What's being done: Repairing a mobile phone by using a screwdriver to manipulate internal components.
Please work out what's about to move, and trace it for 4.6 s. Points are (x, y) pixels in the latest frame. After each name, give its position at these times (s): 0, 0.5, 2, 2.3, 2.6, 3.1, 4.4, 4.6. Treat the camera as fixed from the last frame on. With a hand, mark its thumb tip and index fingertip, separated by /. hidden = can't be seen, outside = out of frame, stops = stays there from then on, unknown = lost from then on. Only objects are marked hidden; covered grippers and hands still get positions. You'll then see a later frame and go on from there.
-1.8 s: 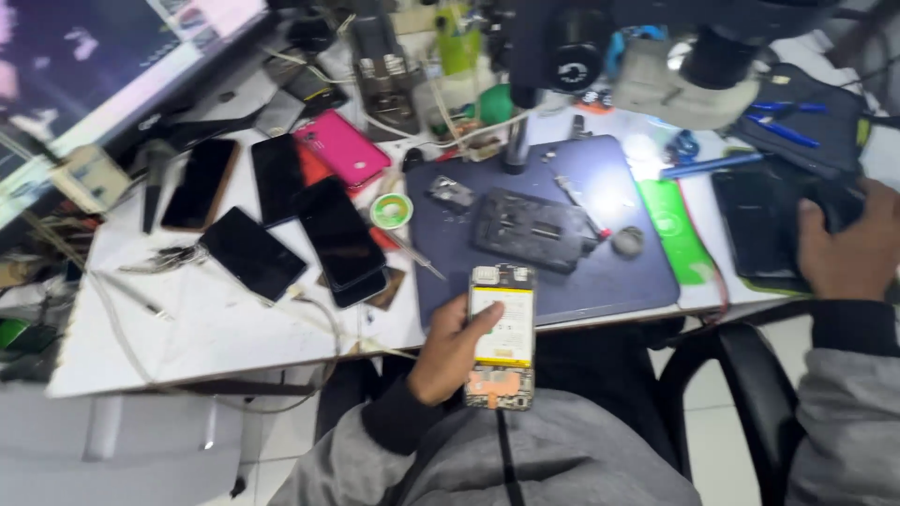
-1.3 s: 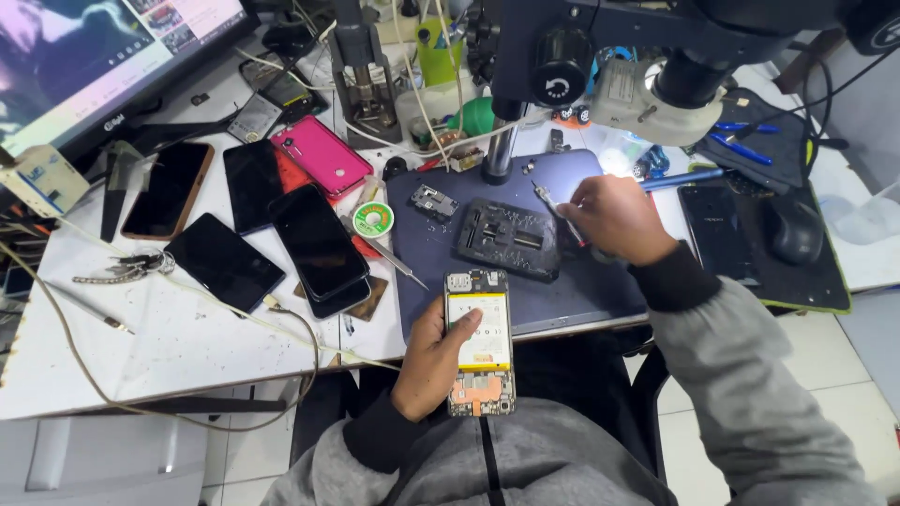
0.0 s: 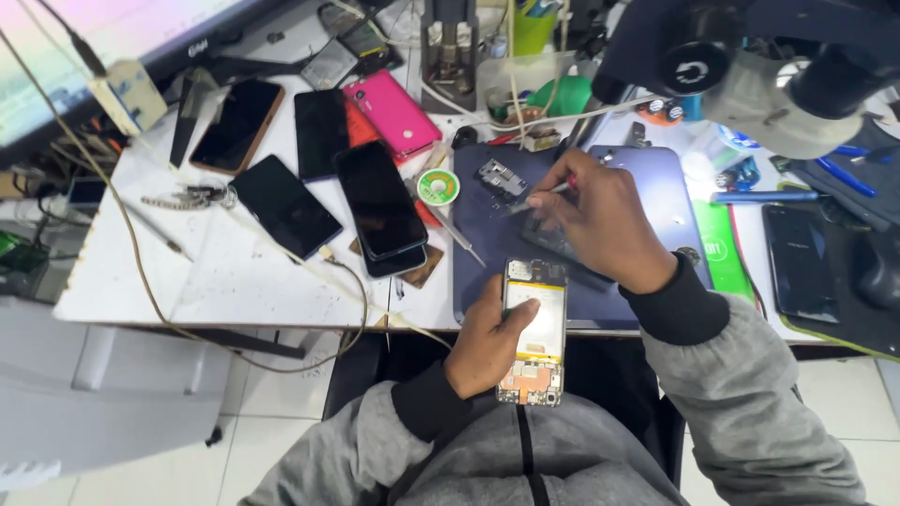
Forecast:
opened smartphone with exposed battery: (534, 332) (534, 335) (539, 338) (538, 332) (551, 306) (563, 204) (548, 213) (548, 212)
silver precision screwdriver with red cap: (546, 195) (537, 196) (644, 301) (647, 305) (651, 279) (658, 163) (639, 158) (640, 160)
left hand: (531, 295)/(528, 280) (532, 295)/(523, 265) (539, 300)/(545, 308) (541, 297)/(544, 302) (550, 269)/(552, 279) (565, 175)/(569, 187) (547, 202)/(536, 166) (548, 201)/(535, 164)
right hand: (532, 198)/(544, 194) (528, 202)/(534, 198) (630, 310)/(656, 301) (632, 310)/(657, 303) (626, 292)/(659, 292) (635, 185)/(673, 211) (624, 174)/(644, 180) (625, 175)/(644, 180)

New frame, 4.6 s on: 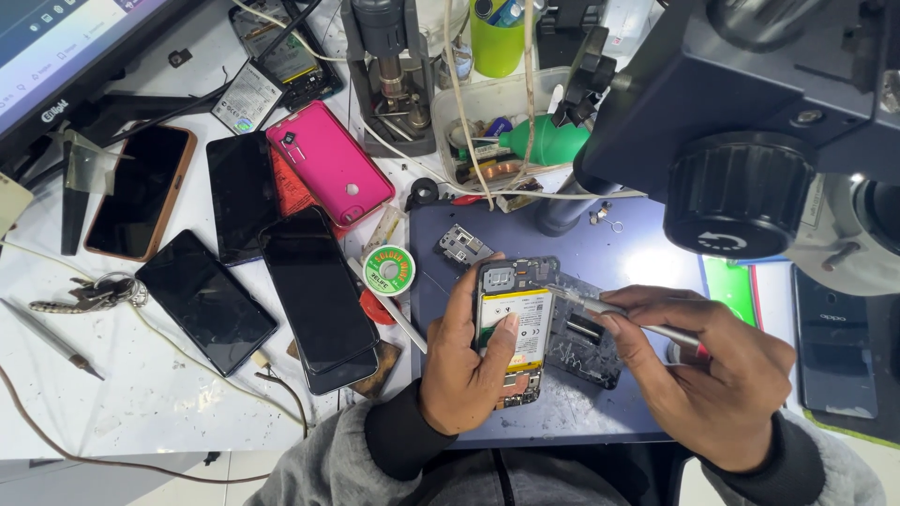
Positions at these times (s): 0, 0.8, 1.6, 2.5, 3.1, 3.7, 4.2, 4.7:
opened smartphone with exposed battery: (513, 332) (525, 347) (525, 347) (524, 347) (558, 399) (551, 408) (544, 370) (542, 367)
silver precision screwdriver with red cap: (627, 316) (622, 348) (621, 338) (619, 336) (630, 291) (505, 263) (638, 301) (617, 300)
left hand: (512, 319)/(498, 259) (523, 334)/(514, 273) (526, 331)/(515, 271) (525, 332)/(512, 272) (570, 397)/(580, 336) (562, 395)/(583, 335) (547, 340)/(541, 284) (548, 337)/(549, 287)
right hand: (609, 310)/(635, 320) (598, 357)/(627, 341) (644, 365)/(634, 300) (631, 351)/(626, 308) (577, 298)/(596, 282) (469, 279)/(493, 266) (612, 293)/(644, 302) (594, 298)/(623, 301)

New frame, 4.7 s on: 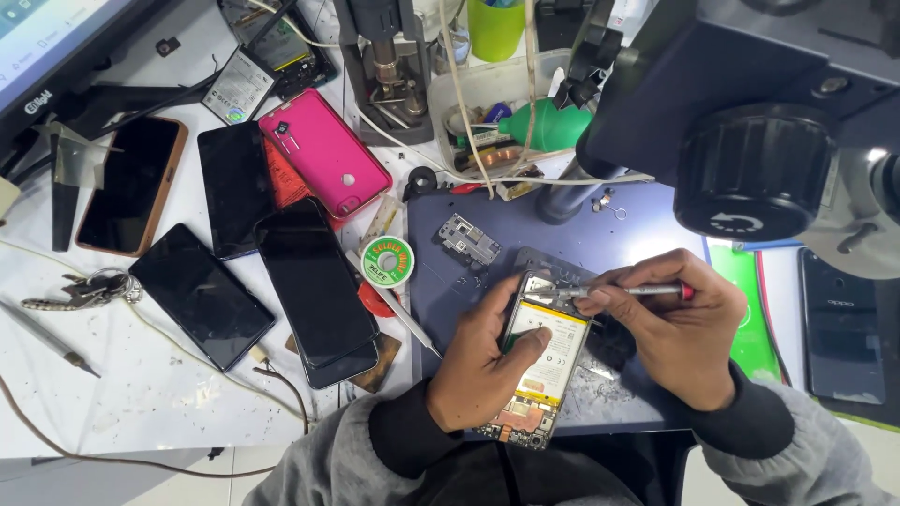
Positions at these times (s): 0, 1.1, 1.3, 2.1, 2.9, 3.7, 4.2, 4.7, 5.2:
opened smartphone with exposed battery: (543, 360) (540, 358) (536, 360) (536, 363) (532, 364) (550, 378) (564, 406) (549, 407) (553, 412)
silver precision screwdriver with red cap: (619, 291) (619, 299) (616, 319) (553, 306) (557, 307) outside outside (788, 261) (583, 275)
dark stereo microscope: (780, 112) (780, 112) (780, 112) (780, 112) (780, 112) (780, 112) (850, 112) (805, 60) (767, 100)
left hand: (548, 330)/(549, 278) (544, 327)/(536, 274) (542, 327)/(543, 276) (534, 332)/(527, 275) (536, 331)/(529, 277) (562, 360)/(565, 303) (585, 385)/(591, 334) (572, 384)/(574, 324) (562, 411)/(585, 349)
right hand: (595, 289)/(625, 291) (588, 297)/(617, 297) (567, 313)/(586, 317) (558, 311)/(514, 265) (570, 316)/(518, 264) outside outside (885, 127)/outside (542, 277)/(556, 266)

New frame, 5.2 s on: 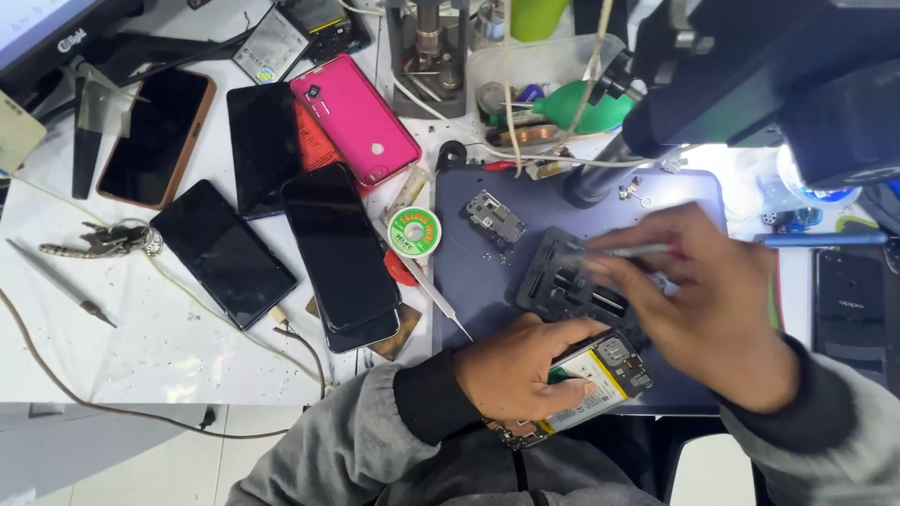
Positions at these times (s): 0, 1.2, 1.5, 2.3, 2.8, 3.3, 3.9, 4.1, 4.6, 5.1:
opened smartphone with exposed battery: (577, 388) (575, 338) (571, 335) (573, 335) (574, 338) (564, 340) stops
silver precision screwdriver with red cap: (626, 250) (684, 265) (674, 267) (680, 272) (644, 299) (626, 291) (622, 286) (617, 286) (622, 294) (622, 296)
left hand: (587, 387)/(611, 330) (586, 311)/(582, 265) (584, 307)/(576, 262) (583, 308)/(578, 263) (586, 309)/(582, 263) (576, 312)/(575, 263) (572, 312)/(571, 265) (574, 314)/(572, 264) (574, 314)/(576, 268) (576, 318)/(579, 273)
right hand: (583, 250)/(598, 241) (670, 253)/(708, 266) (656, 258)/(687, 265) (659, 261)/(696, 269) (635, 322)/(636, 305) (621, 307)/(616, 267) (654, 292)/(606, 241) (632, 294)/(605, 249) (637, 296)/(606, 242) (628, 311)/(622, 242)

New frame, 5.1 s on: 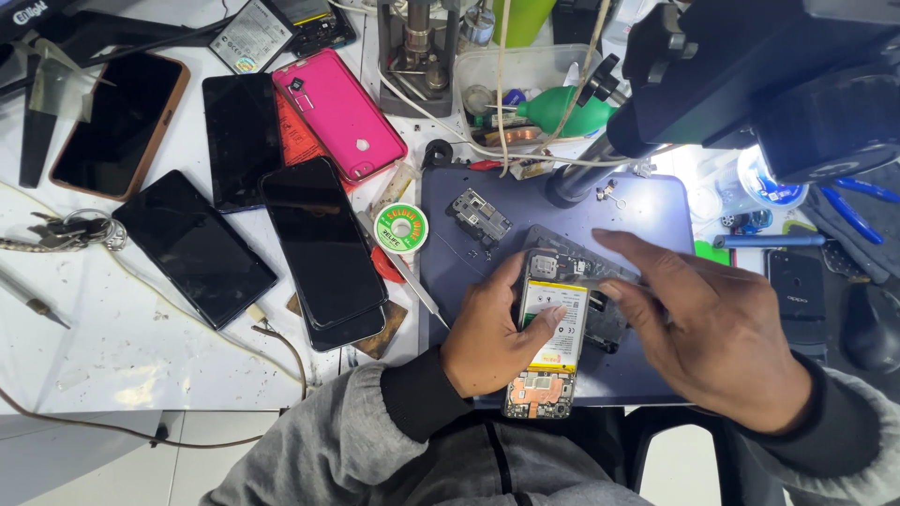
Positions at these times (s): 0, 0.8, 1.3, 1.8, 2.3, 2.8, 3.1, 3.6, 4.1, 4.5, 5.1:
opened smartphone with exposed battery: (550, 335) (557, 370) (558, 370) (562, 342) (554, 340) (554, 340) (558, 343) (550, 342) (546, 347) (552, 365) (550, 365)
silver precision screwdriver with red cap: (607, 282) (563, 250) (564, 239) (688, 290) (677, 288) (677, 293) (633, 302) (624, 295) (637, 295) (564, 246) (522, 230)
left hand: (561, 308)/(562, 266) (568, 359)/(585, 306) (567, 353)/(579, 323) (572, 302)/(567, 250) (569, 305)/(559, 252) (570, 307)/(558, 257) (574, 310)/(564, 257) (567, 308)/(562, 258) (563, 315)/(562, 260) (566, 352)/(577, 287) (565, 350)/(573, 291)
right hand: (613, 297)/(607, 232) (539, 249)/(566, 248) (546, 238)/(572, 236) (656, 291)/(688, 287) (657, 296)/(683, 291) (649, 295)/(683, 296) (602, 321)/(634, 290) (645, 307)/(623, 257) (627, 313)/(637, 284) (527, 254)/(549, 243) (495, 239)/(514, 229)

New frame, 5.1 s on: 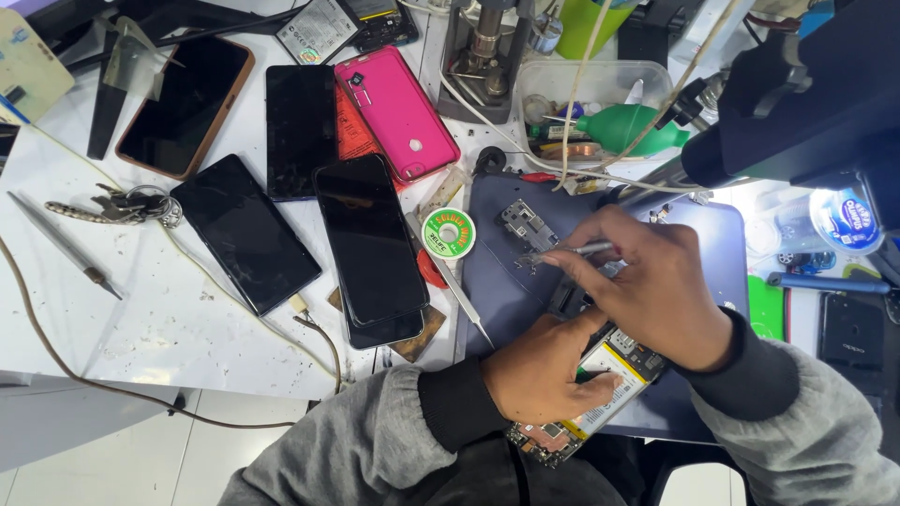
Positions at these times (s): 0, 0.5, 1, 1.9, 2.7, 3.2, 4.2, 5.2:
silver precision screwdriver with red cap: (582, 250) (714, 315) (707, 309) (675, 322) (675, 318) (658, 313) (702, 306) (580, 237)
left hand: (612, 377)/(623, 317) (623, 353)/(635, 307) (625, 348)/(630, 306) (626, 352)/(640, 308) (624, 356)/(629, 307) (620, 354)/(620, 302) (611, 361)/(628, 314) (612, 367)/(617, 316)
right hand: (553, 257)/(574, 249) (694, 312)/(722, 316) (694, 309)/(722, 313) (683, 346)/(688, 340) (702, 332)/(670, 270) (663, 334)/(661, 276) (660, 302)/(680, 279) (550, 244)/(580, 241)

